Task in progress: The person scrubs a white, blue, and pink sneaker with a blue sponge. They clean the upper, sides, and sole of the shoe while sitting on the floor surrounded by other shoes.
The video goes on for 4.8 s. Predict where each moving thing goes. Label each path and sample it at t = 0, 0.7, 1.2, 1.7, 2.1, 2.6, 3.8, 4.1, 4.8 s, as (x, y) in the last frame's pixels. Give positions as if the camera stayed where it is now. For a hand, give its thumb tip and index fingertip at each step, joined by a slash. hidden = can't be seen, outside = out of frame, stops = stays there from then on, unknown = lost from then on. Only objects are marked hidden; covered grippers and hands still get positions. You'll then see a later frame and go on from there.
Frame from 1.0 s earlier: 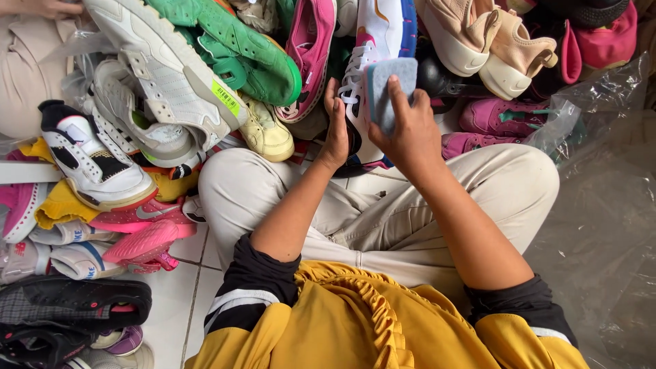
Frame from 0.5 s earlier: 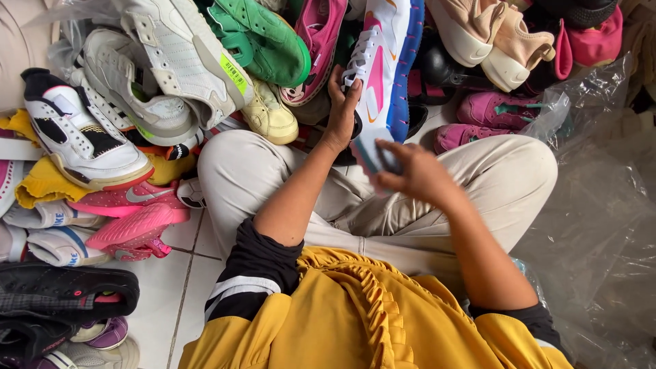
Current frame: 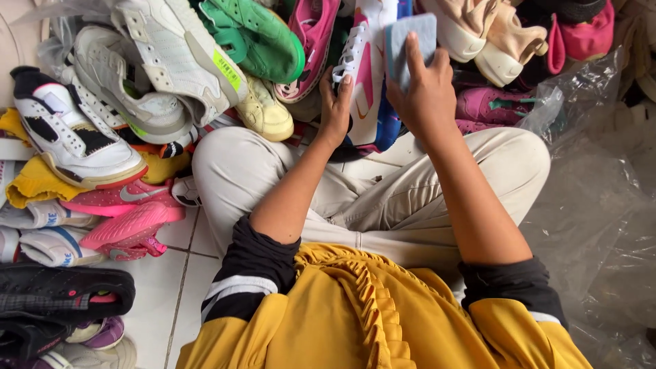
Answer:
white, blue and pink sneaker: (373, 68) (374, 54) (375, 55) (379, 59) (374, 59) (379, 57) (386, 63) (394, 49) (392, 62)
blue sponge: (410, 47) (386, 140) (391, 105) (397, 64) (403, 24) (398, 122) (406, 23) (395, 93) (387, 145)
left hand: (345, 78)/(332, 66) (362, 88)/(327, 61) (384, 92)/(346, 57) (386, 94)/(346, 60) (381, 96)/(346, 57) (351, 101)/(332, 58) (363, 111)/(366, 118) (364, 104)/(372, 114) (357, 107)/(339, 102)
right hand: (391, 84)/(411, 36) (390, 173)/(382, 136) unknown

